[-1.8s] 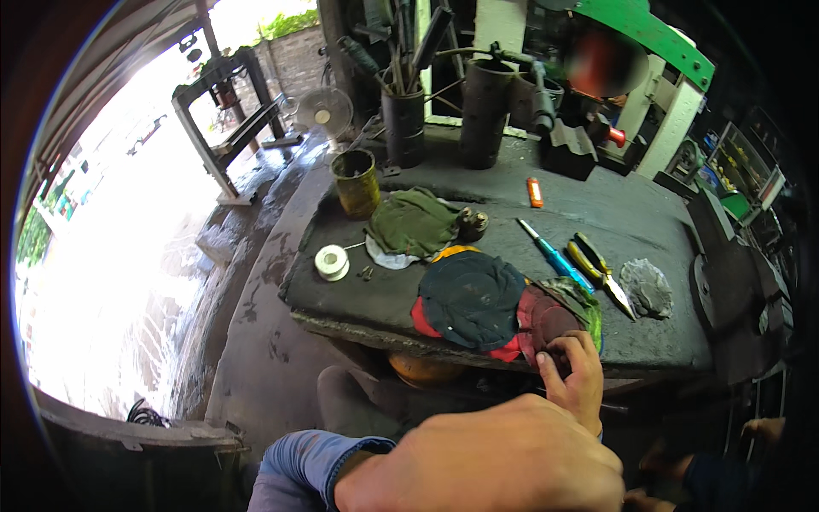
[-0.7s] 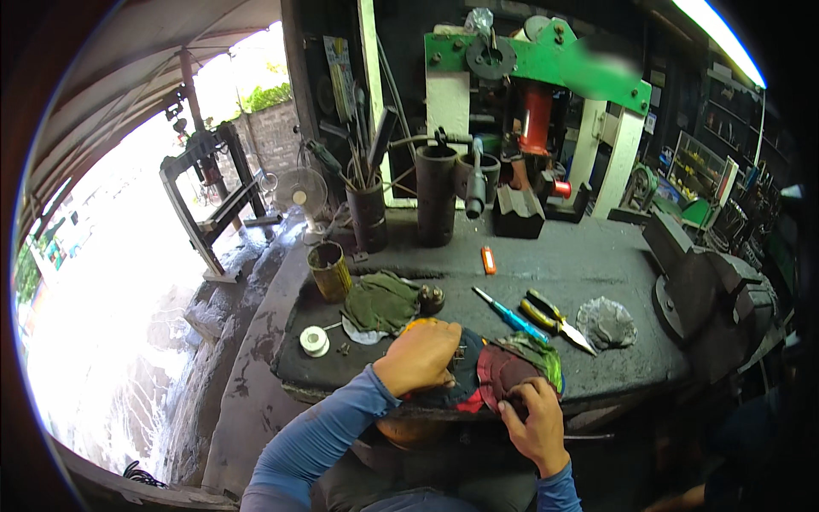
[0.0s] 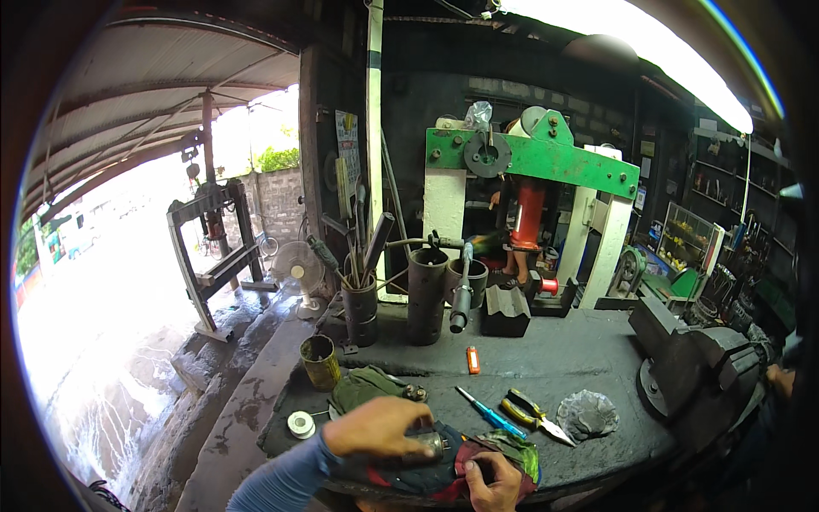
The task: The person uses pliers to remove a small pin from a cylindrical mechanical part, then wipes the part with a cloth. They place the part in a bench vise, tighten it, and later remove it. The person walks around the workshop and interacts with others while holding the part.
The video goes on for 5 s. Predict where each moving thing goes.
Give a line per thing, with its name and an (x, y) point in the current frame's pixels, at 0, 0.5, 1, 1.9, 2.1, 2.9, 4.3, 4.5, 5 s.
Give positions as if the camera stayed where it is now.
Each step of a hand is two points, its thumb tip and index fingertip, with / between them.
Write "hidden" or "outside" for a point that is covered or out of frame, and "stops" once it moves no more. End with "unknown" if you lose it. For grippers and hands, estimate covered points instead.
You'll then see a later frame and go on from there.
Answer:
left hand: (432, 454)/(427, 424) (409, 271)/(406, 263) (401, 237)/(395, 232) (391, 237)/(387, 234) (392, 237)/(388, 234) (389, 235)/(382, 231) (432, 225)/(423, 218) (454, 254)/(428, 266) (465, 278)/(468, 296)

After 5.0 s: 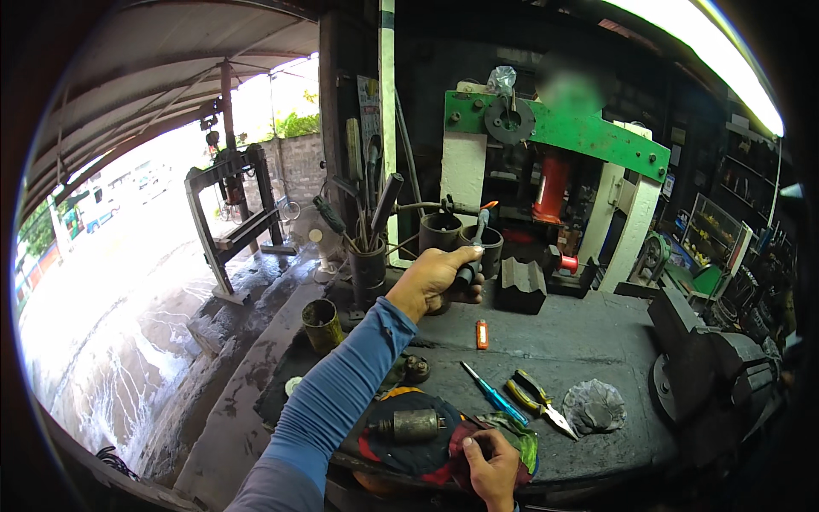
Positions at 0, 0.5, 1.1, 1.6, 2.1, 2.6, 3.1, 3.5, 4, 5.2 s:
cylindrical metal solenoid: (415, 425) (415, 425) (425, 420) (397, 417) (405, 437) (420, 443) (423, 436) (420, 433) (418, 435) (410, 402)
left hand: (477, 247)/(479, 266) (468, 242)/(481, 275) (441, 432)/(427, 405) (423, 437)/(405, 392) (436, 447)/(425, 417) (443, 467)/(437, 430) (443, 466)/(436, 427) (439, 464)/(431, 424) (438, 464)/(428, 425) (428, 426)/(406, 397)
right hand: (467, 439)/(471, 441) (480, 433)/(478, 434) (488, 431)/(488, 428) (479, 436)/(480, 438) (474, 442)/(476, 439) (414, 480)/(442, 432) (412, 475)/(444, 428) (409, 472)/(438, 424) (407, 473)/(434, 426) (468, 449)/(473, 438)

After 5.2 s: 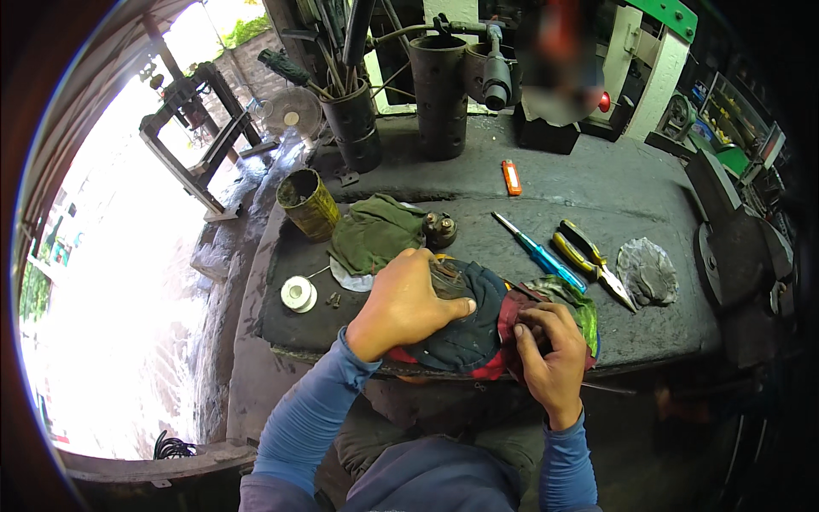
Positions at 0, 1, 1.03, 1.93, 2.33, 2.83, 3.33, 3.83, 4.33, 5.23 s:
cylindrical metal solenoid: (442, 282) (436, 304) (433, 302) (405, 322) (381, 343) (372, 344) (360, 346) (392, 358) (443, 314) (487, 357)
left hand: (467, 306)/(431, 271) (448, 287)/(443, 265) (434, 274)/(441, 265) (367, 283)/(393, 291) (363, 321)/(371, 312) (364, 332)/(369, 314) (395, 358)/(359, 311) (436, 372)/(394, 322) (471, 340)/(435, 285) (509, 367)/(492, 319)
right hand: (520, 332)/(525, 316) (516, 327)/(520, 321) (516, 327)/(520, 320) (518, 322)/(523, 317) (517, 320)/(523, 315) (517, 319)/(523, 315) (517, 319)/(524, 315) (520, 317)/(526, 314) (522, 314)/(528, 303) (481, 386)/(508, 331)

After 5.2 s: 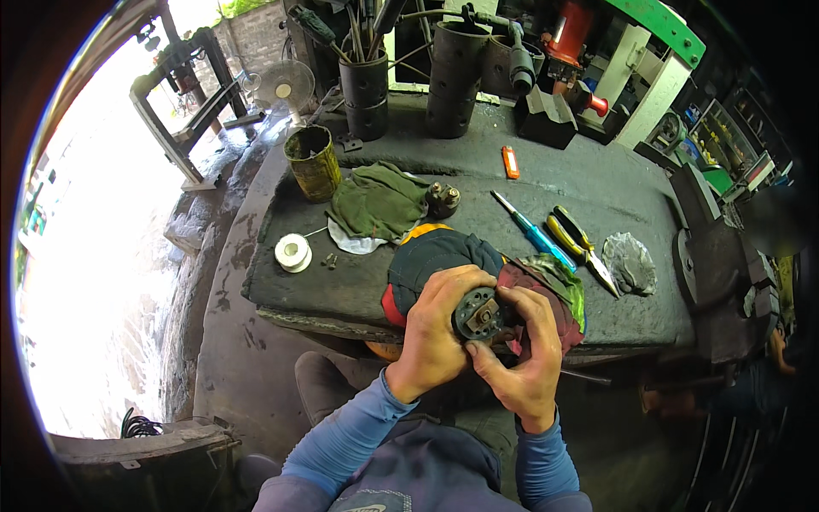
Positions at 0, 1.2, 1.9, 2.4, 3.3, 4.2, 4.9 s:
cylindrical metal solenoid: (480, 316) (468, 309) (461, 311) (454, 309) (453, 315) (431, 297) (412, 253)
left hand: (498, 331)/(487, 278) (482, 317)/(475, 275) (489, 325)/(471, 278) (493, 325)/(464, 275) (494, 329)/(463, 281) (474, 311)/(450, 270) (450, 263)/(433, 228)
right hand: (473, 346)/(503, 290) (468, 343)/(485, 310) (457, 349)/(497, 300) (520, 306)/(537, 277) (521, 279)/(523, 279) (503, 273)/(505, 270) (499, 264)/(501, 266)

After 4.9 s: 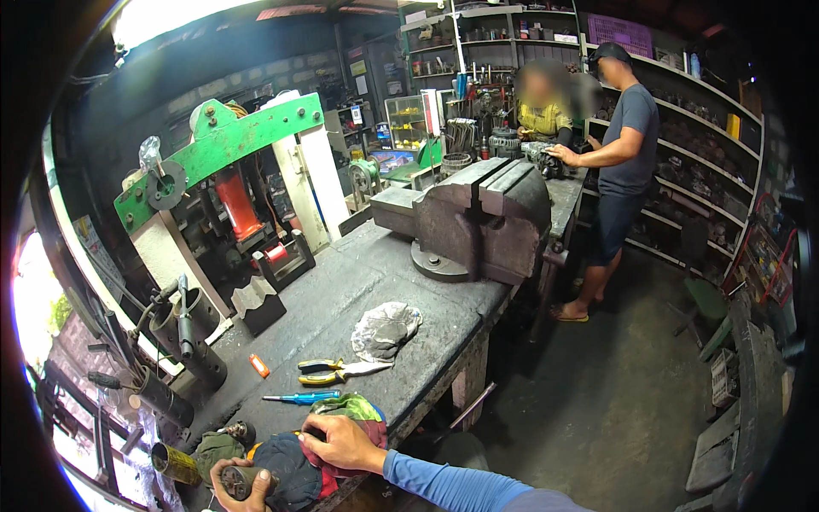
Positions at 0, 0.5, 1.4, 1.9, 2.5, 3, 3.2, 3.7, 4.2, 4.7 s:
cylindrical metal solenoid: (241, 481) (261, 472) (445, 144) (448, 139) (470, 151) (472, 155) (473, 154) (459, 156) (473, 156) (471, 160)
steel bench vise handle: (546, 288) (546, 288) (546, 288) (546, 288) (551, 280) (576, 124) (567, 161) (555, 278) (547, 295) (534, 317)
left hand: (262, 470)/(239, 460) (285, 470)/(258, 459) (465, 142)/(444, 134) (467, 136)/(447, 129) (496, 157)/(475, 147) (499, 164)/(475, 152) (500, 163)/(475, 151) (467, 152)/(453, 148) (488, 162)/(466, 147) (488, 162)/(465, 153)
right hand: (302, 436)/(310, 433) (334, 447)/(340, 446) (597, 459)/(603, 461) (557, 382)/(558, 393) (547, 311)/(532, 318) (569, 207)/(567, 209) (556, 254)/(547, 241) (536, 336)/(533, 340) (532, 348)/(526, 338) (515, 376)/(510, 374)

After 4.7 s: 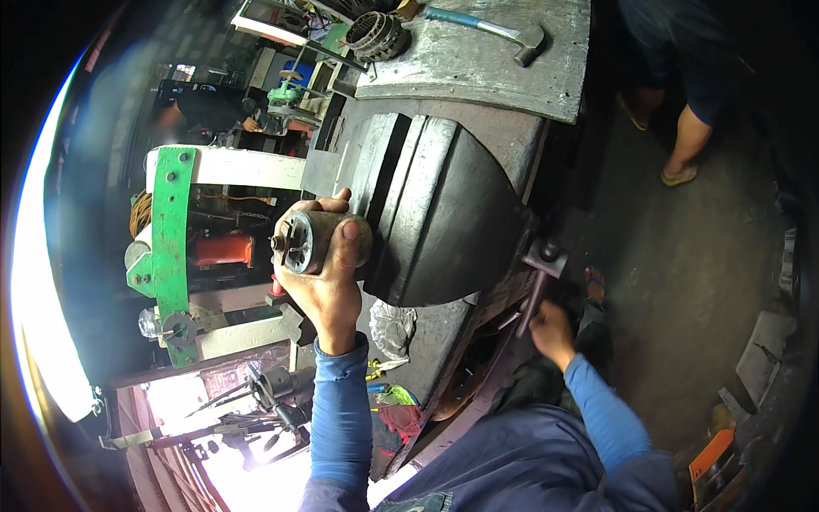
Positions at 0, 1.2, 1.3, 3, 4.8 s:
cylindrical metal solenoid: (322, 243) (318, 235) (314, 235) (294, 362) (341, 392)
steel bench vise handle: (536, 289) (538, 276) (540, 271) (551, 233) (512, 353)
left hand: (348, 222)/(313, 199) (353, 217)/(313, 199) (350, 216)/(307, 197) (258, 355)/(280, 335) (343, 384)/(338, 377)
right hand: (532, 322)/(529, 315) (506, 329)/(508, 338) (516, 314)/(523, 322) (603, 185)/(582, 191) (559, 323)/(554, 314)

